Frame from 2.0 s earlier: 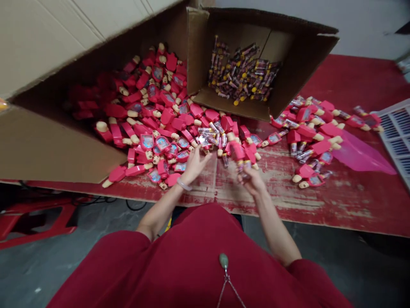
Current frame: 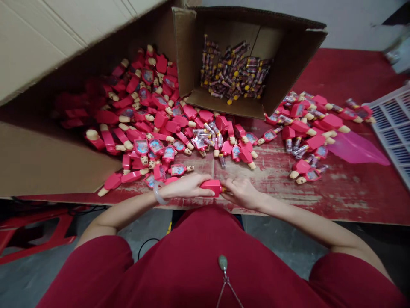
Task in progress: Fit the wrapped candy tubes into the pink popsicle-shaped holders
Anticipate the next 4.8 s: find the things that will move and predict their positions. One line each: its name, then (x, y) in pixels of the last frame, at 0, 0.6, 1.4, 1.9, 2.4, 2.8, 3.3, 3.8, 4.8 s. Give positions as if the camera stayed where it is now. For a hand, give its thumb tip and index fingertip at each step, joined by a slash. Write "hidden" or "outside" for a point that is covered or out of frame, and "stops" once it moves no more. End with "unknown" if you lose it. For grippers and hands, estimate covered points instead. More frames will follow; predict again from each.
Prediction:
pink popsicle-shaped holder: (210, 187) (214, 181) (222, 195) (217, 192) (232, 182) (318, 141) (333, 122) stops
wrapped candy tube: (226, 189) (228, 177) (233, 192) (229, 187) (246, 186) hidden hidden hidden hidden
wrapped candy tube: (222, 161) (222, 161) (222, 161) (222, 161) (222, 161) (222, 161) (222, 161) (223, 159) (212, 190)
left hand: (215, 193)/(212, 188) (219, 187)/(213, 185) (213, 189)/(221, 186) (223, 194)/(216, 196) (225, 191)/(228, 176) (222, 194)/(224, 191) (222, 192)/(223, 192) (227, 205)/(226, 201) (188, 176)/(185, 176)
right hand: (222, 191)/(221, 186) (226, 177)/(226, 177) (224, 199)/(228, 199) (227, 189)/(226, 185) (237, 191)/(241, 190) (299, 135)/(304, 135) (278, 147)/(290, 142) (220, 162)/(223, 155) (206, 191)/(209, 181)

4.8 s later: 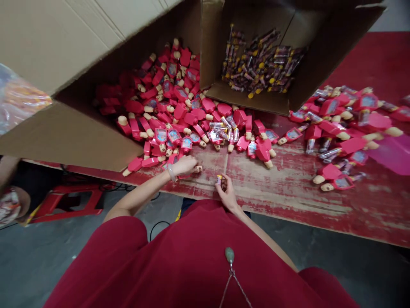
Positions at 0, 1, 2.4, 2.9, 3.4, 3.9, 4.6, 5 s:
pink popsicle-shaped holder: (188, 167) hidden (223, 160) (227, 159) (228, 168) (226, 185) (228, 166) (226, 169)
wrapped candy tube: (223, 182) (233, 171) (234, 172) (235, 176) (246, 173) (244, 188) (244, 170) (242, 172)
pink popsicle-shaped holder: hidden hidden (216, 169) (214, 167) (219, 154) stops
right hand: (217, 184)/(221, 174) (228, 170)/(228, 163) (227, 170)/(227, 171) (232, 166)/(230, 175) (238, 174)/(238, 168) (240, 191)/(236, 187) (235, 174)/(237, 174) (241, 173)/(243, 173)

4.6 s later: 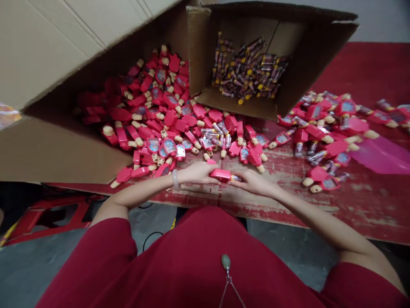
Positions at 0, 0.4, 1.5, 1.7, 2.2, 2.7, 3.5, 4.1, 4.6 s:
pink popsicle-shaped holder: (221, 175) (219, 178) (306, 135) hidden hidden hidden hidden hidden hidden
wrapped candy tube: (236, 179) (235, 180) (297, 150) hidden hidden hidden hidden hidden hidden
pink popsicle-shaped holder: (211, 163) (211, 163) (214, 169) (214, 174) (207, 170) (205, 171) (212, 196) (218, 190) (219, 188)
wrapped candy tube: hidden hidden hidden hidden (226, 146) (224, 164) (228, 196) (234, 193) (235, 187)
left hand: (221, 184)/(216, 180) (221, 188)/(217, 182) (212, 178)/(221, 163) (211, 177)/(216, 167) (212, 175)/(206, 163) (207, 177)/(205, 164) (220, 188)/(211, 204) (222, 197)/(218, 198) (215, 192)/(223, 183)
right hand: (229, 182)/(230, 182) (234, 180)/(236, 180) (295, 142)/(293, 149) (247, 139)/(247, 136) (220, 145)/(222, 150) (223, 170)/(220, 165) (224, 199)/(221, 192) (230, 197)/(227, 190) (225, 186)/(229, 194)

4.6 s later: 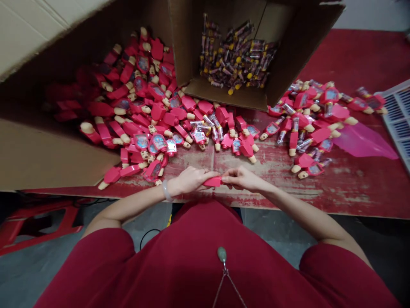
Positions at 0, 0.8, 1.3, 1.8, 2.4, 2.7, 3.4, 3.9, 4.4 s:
pink popsicle-shaped holder: (213, 181) (214, 176) (266, 136) hidden hidden hidden hidden hidden hidden
wrapped candy tube: (228, 180) (229, 179) (275, 154) hidden hidden hidden hidden hidden hidden
pink popsicle-shaped holder: (199, 137) (199, 137) (199, 137) (196, 141) (208, 159) (208, 174) (208, 180) (208, 192) (209, 200)
wrapped candy tube: hidden hidden hidden (205, 124) (225, 163) (220, 178) (226, 186) (224, 196) (224, 204)
left hand: (209, 186)/(217, 176) (212, 181)/(219, 174) (205, 157)/(206, 140) (199, 153)/(200, 139) (208, 165)/(211, 153) (212, 182)/(210, 170) (213, 192)/(211, 185) (212, 207)/(210, 197) (212, 216)/(211, 201)
right hand: (219, 179)/(223, 187) (223, 182)/(225, 181) (269, 144)/(267, 151) (201, 124)/(200, 127) (222, 165)/(220, 157) (216, 178)/(213, 171) (219, 189)/(216, 181) (218, 199)/(222, 196) (217, 208)/(220, 202)

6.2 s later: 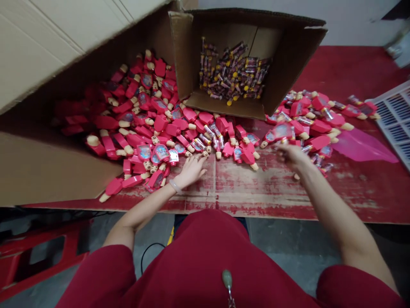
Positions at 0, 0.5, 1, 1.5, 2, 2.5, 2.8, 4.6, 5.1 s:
pink popsicle-shaped holder: (227, 150) (227, 150) (215, 162) (212, 179) (220, 199) (223, 197) (224, 201) (295, 137) (295, 137)
wrapped candy tube: hidden hidden (237, 157) (226, 179) (233, 193) (235, 196) (235, 202) (290, 125) (290, 125)
pink popsicle-shaped holder: hidden hidden hidden hidden hidden hidden hidden (199, 179) (211, 177)
left hand: (206, 170)/(208, 157) (220, 165)/(223, 154) (215, 171)/(212, 160) (218, 185)/(211, 183) (224, 198)/(219, 203) (228, 202)/(221, 201) (220, 207)/(218, 199) (194, 158)/(203, 171) (214, 182)/(212, 171)
right hand: (273, 145)/(278, 148) (228, 139)/(230, 139) (229, 159)/(233, 155) (224, 182)/(223, 178) (228, 196)/(227, 191) (230, 195)/(230, 192) (228, 212)/(232, 211) (222, 175)/(223, 173) (226, 178)/(225, 172)

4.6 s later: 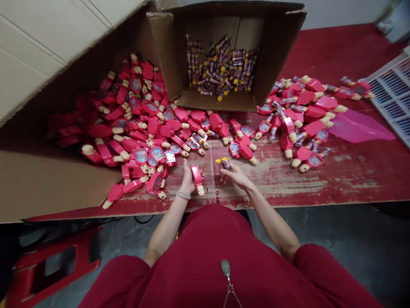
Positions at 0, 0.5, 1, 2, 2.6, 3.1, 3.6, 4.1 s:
pink popsicle-shaped holder: (197, 177) (208, 174) (209, 180) (218, 186) (228, 190) (221, 177) (222, 175) (228, 183)
wrapped candy tube: (223, 167) (225, 171) (227, 178) (232, 187) (237, 175) (233, 168) (232, 164) (238, 173)
wrapped candy tube: (227, 165) (231, 169) (232, 176) (233, 179) (241, 148) (236, 159) (238, 159) (241, 152)
left hand: (190, 157)/(201, 169) (211, 178)/(209, 167) (211, 183)/(214, 174) (214, 192)/(220, 178) (229, 187)/(234, 194) (229, 184)/(227, 180) (226, 179)/(224, 169) (233, 187)/(232, 189)
right hand: (219, 170)/(220, 169) (223, 173)/(222, 168) (227, 180)/(223, 174) (228, 189)/(226, 187) (248, 143)/(233, 153) (240, 142)/(237, 154) (247, 142)/(233, 153) (245, 144)/(237, 159)

